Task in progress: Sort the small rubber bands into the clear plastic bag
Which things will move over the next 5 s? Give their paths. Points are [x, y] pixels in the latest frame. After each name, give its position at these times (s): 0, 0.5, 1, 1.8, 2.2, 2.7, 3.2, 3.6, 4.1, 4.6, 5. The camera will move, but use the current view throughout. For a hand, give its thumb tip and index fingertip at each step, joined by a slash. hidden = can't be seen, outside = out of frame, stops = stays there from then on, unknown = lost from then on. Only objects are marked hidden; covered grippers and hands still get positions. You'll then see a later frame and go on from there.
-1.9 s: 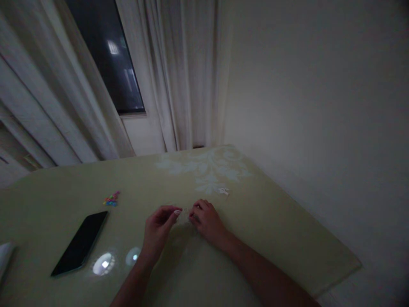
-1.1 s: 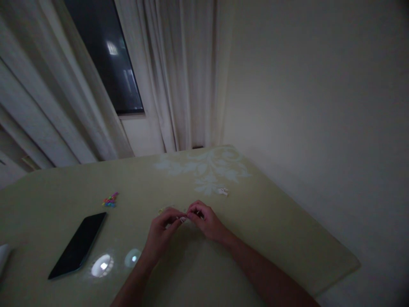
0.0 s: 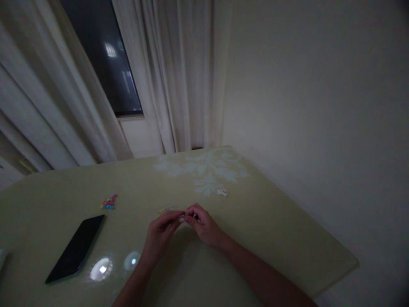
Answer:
bunch of pale blue rubber bands: [181, 218] [165, 209] [167, 214] hidden hidden hidden [162, 220] [162, 220] [162, 220] [162, 220] hidden
bunch of pink rubber bands: hidden [189, 229] [189, 229] [189, 229] [189, 229] [189, 229] [189, 229] [189, 229] [189, 229] [190, 223] [185, 221]
left hand: [180, 219]/[184, 215] [167, 210]/[167, 208] [164, 220]/[171, 209] [162, 220]/[170, 211] [161, 223]/[173, 219] [161, 222]/[175, 214] [180, 232]/[189, 231] [184, 229]/[190, 233] [184, 233]/[188, 236] [187, 225]/[189, 225] [185, 222]/[186, 222]
right hand: [185, 216]/[186, 220] [188, 210]/[190, 213] [187, 212]/[189, 214] [190, 210]/[192, 212] [191, 209]/[192, 212] [190, 234]/[190, 231] [195, 234]/[193, 233] [195, 233]/[194, 232] [196, 231]/[193, 230] [190, 221]/[192, 222] [191, 214]/[191, 218]

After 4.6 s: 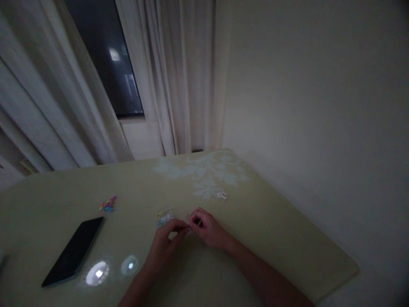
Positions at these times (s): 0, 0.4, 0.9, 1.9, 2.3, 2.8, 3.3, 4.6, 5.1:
bunch of pink rubber bands: [189, 227] [186, 225] stops
left hand: [186, 229]/[188, 229] [184, 226]/[185, 226] [182, 223]/[182, 222] [185, 224]/[185, 224] [184, 223]/[183, 222] [183, 223]/[181, 224] [181, 221]/[179, 223] [184, 223]/[184, 223] [183, 225]/[185, 223]
right hand: [189, 224]/[191, 226] [190, 218]/[190, 221] [191, 221]/[189, 218] [187, 219]/[187, 221] [190, 224]/[189, 223] [187, 224]/[185, 214] [188, 223]/[188, 225] [196, 217]/[194, 218] [186, 220]/[188, 225]

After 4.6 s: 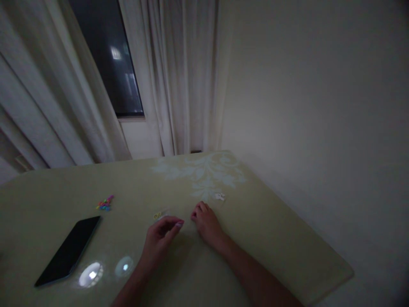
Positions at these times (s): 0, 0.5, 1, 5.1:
left hand: [181, 224]/[181, 223] [181, 225]/[182, 223] [173, 221]/[174, 221] unknown
right hand: [193, 217]/[191, 219] [184, 220]/[186, 226] [182, 221]/[184, 224] unknown

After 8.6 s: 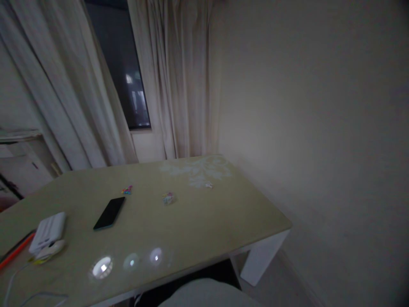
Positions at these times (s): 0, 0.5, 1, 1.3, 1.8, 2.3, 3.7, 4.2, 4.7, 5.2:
small clear plastic bag with white label: [169, 199] [169, 199] [169, 199] [170, 202] [169, 199] [174, 199] [183, 201] [196, 196] [189, 196] [176, 195]

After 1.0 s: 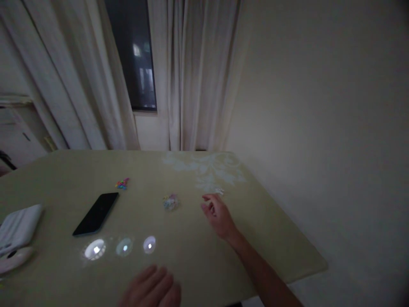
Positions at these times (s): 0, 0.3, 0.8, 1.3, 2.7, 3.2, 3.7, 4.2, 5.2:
small clear plastic bag with white label: [170, 202] [171, 205] [171, 202] [177, 203] [188, 211] [202, 202] [195, 200] [180, 200] [180, 200]
pile of mixed small rubber bands: hidden hidden hidden hidden [187, 221] hidden hidden hidden [171, 225]
right hand: [209, 204]/[207, 199] [187, 208]/[185, 202] [178, 217]/[179, 200] [179, 218]/[182, 195] [193, 200]/[189, 198] [204, 193]/[203, 191] [195, 198]/[196, 191] [181, 212]/[181, 205] [170, 234]/[172, 215]

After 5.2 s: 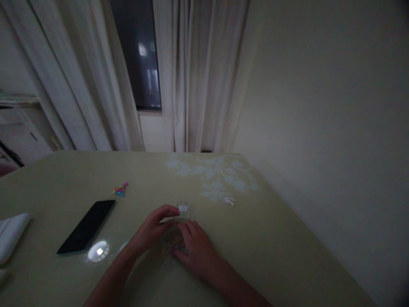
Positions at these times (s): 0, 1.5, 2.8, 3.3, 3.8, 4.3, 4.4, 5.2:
small clear plastic bag with white label: [183, 210] [172, 206] [178, 216] [178, 216] [179, 218] [179, 215] stops
pile of mixed small rubber bands: [173, 241] [174, 231] [211, 221] [204, 217] [208, 217] [201, 214] stops
left hand: [176, 219]/[178, 215] [165, 208]/[165, 213] [175, 217]/[170, 227] [176, 218]/[171, 226] [177, 218]/[170, 227] [181, 223]/[182, 222] [179, 224]/[183, 222] [190, 225]/[190, 224]
right hand: [171, 253]/[173, 228] [172, 241]/[166, 229] [200, 231]/[203, 209] [195, 215]/[194, 214] [202, 220]/[201, 214] [199, 218]/[200, 217] [198, 221]/[199, 219] [195, 214]/[196, 219]

